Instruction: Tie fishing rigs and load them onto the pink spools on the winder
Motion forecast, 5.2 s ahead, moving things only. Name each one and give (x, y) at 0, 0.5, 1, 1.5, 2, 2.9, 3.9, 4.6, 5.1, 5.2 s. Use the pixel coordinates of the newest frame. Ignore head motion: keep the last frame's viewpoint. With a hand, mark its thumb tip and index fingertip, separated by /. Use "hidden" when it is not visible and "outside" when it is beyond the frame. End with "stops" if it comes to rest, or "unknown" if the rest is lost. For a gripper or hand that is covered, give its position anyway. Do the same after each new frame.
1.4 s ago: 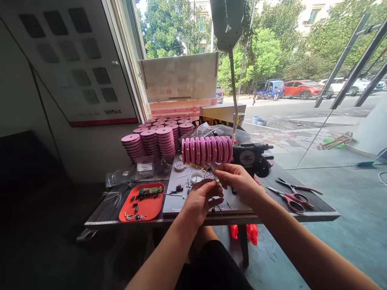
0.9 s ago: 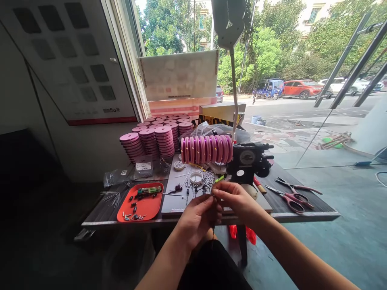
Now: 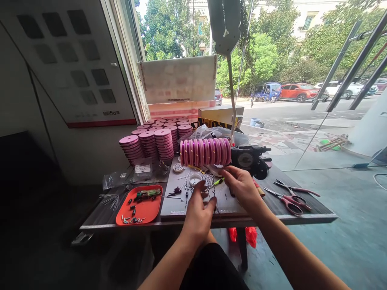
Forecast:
fishing line rig with black beads: (214, 199) (221, 194) (219, 202) (220, 202) (221, 187) (218, 197) stops
left hand: (218, 195)/(210, 183) (226, 193)/(227, 201) (222, 214)/(228, 222) (222, 231)/(229, 220) (224, 202)/(233, 198) (222, 197)/(218, 202) (218, 206)/(219, 212) (219, 201)/(222, 197) (223, 198)/(225, 197) (222, 198)/(224, 198)
right hand: (217, 170)/(215, 173) (220, 169)/(214, 174) (220, 168)/(217, 173) (221, 168)/(219, 172) (220, 165)/(219, 169) (219, 169)/(223, 174) (219, 167)/(221, 172) (218, 182)/(219, 188) (219, 191)/(219, 198) (218, 191)/(218, 198)

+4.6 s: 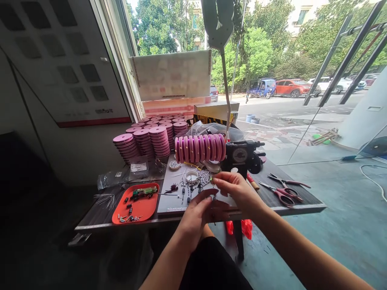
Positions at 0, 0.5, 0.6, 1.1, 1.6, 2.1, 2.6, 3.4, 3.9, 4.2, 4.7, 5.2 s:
fishing line rig with black beads: (213, 193) (213, 195) (213, 195) (215, 192) (214, 185) (222, 176) (218, 202) (218, 219) (220, 221) (223, 193) (224, 185) (216, 192)
left hand: (215, 197)/(218, 193) (218, 194)/(220, 193) (218, 194)/(220, 194) (217, 193)/(214, 194) (218, 189)/(210, 179) (230, 178)/(230, 189) (222, 207)/(227, 221) (222, 231)/(231, 217) (221, 237)/(231, 220) (222, 202)/(231, 201) (230, 184)/(225, 191) (223, 199)/(222, 207)
right hand: (213, 179)/(214, 184) (214, 187)/(214, 194) (213, 188)/(214, 194) (225, 165)/(222, 163) (221, 162)/(220, 163) (220, 166)/(221, 171) (221, 169)/(224, 173) (223, 167)/(225, 171) (222, 167)/(224, 171) (222, 166)/(224, 170) (221, 170)/(225, 175) (220, 169)/(224, 175)

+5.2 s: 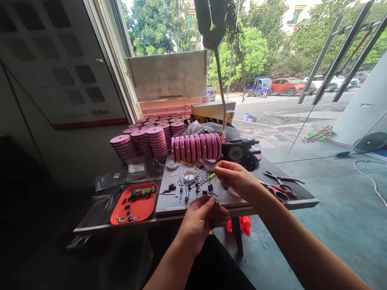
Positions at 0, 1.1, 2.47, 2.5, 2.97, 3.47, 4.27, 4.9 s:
left hand: (218, 197)/(218, 205) (213, 206)/(217, 215) (219, 196)/(222, 197) (219, 197)/(221, 197) (218, 192)/(215, 192) (190, 162)/(188, 142) (198, 142)/(195, 136) (197, 138)/(194, 142)
right hand: (215, 168)/(220, 173) (215, 168)/(220, 173) (215, 188)/(218, 193) (215, 189)/(218, 194) (216, 129)/(220, 133) (204, 124)/(207, 131) (201, 129)/(200, 130) (209, 148)/(209, 151)

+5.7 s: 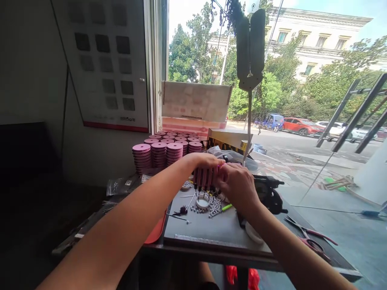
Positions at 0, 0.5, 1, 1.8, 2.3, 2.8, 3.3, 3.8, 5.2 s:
row of pink spools on a spindle: (215, 175) (217, 176) (225, 176) (221, 178) (221, 174) (218, 179) (219, 174) (225, 176) (220, 173)
left hand: (226, 162)/(221, 168) (227, 160)/(222, 165) (226, 151)/(221, 163) (226, 150)/(222, 161) (227, 149)/(221, 162) (229, 154)/(223, 161) (229, 149)/(221, 160) (241, 174)/(227, 165) (242, 162)/(229, 167)
right hand: (220, 175)/(219, 179) (222, 179)/(218, 178) (201, 174)/(196, 176) (191, 184)/(192, 190) unknown

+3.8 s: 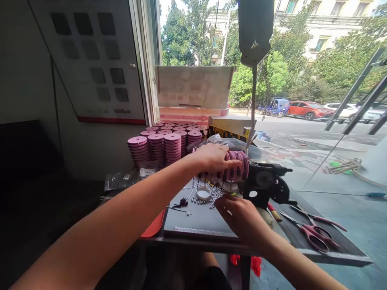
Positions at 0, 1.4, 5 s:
left hand: (242, 165)/(227, 154) (243, 151)/(228, 156) (242, 153)/(229, 154)
right hand: (220, 203)/(216, 208) (257, 176)/(254, 177) (247, 168)/(251, 176)

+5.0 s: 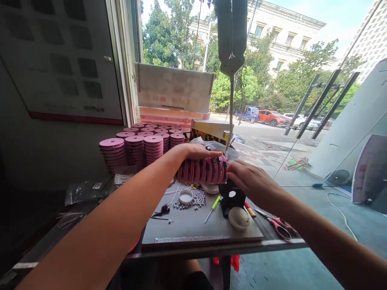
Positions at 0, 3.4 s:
right hand: (228, 172)/(231, 180) (214, 193)/(212, 197)

